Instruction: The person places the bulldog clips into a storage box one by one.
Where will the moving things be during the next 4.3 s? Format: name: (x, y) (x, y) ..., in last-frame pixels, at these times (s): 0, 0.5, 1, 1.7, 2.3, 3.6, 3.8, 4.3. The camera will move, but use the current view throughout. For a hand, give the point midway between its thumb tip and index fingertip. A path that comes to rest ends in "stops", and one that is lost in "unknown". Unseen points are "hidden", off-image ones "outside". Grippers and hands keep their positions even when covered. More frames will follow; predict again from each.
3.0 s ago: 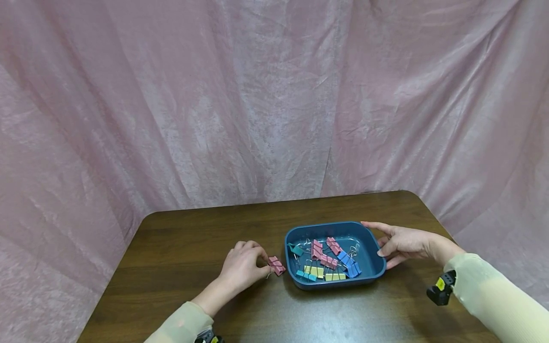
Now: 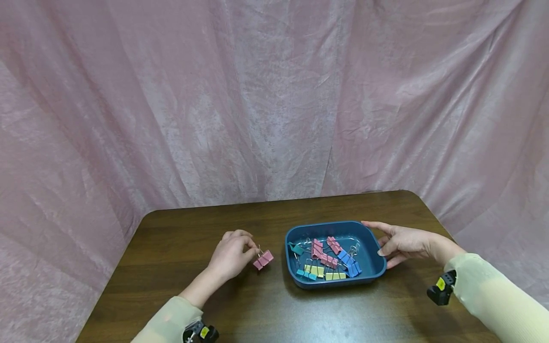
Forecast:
pink bulldog clip: (263, 260) (262, 250) (260, 243) (258, 236) (262, 231) (282, 225) (286, 224) (297, 226)
left hand: (255, 250) (252, 242) (250, 236) (249, 229) (251, 224) (271, 217) (275, 217) (285, 217)

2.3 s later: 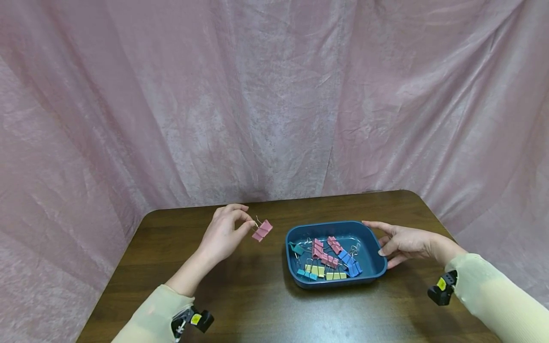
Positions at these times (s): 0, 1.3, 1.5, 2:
pink bulldog clip: (262, 231) (283, 224) (287, 224) (298, 225)
left hand: (251, 224) (271, 217) (276, 217) (286, 217)

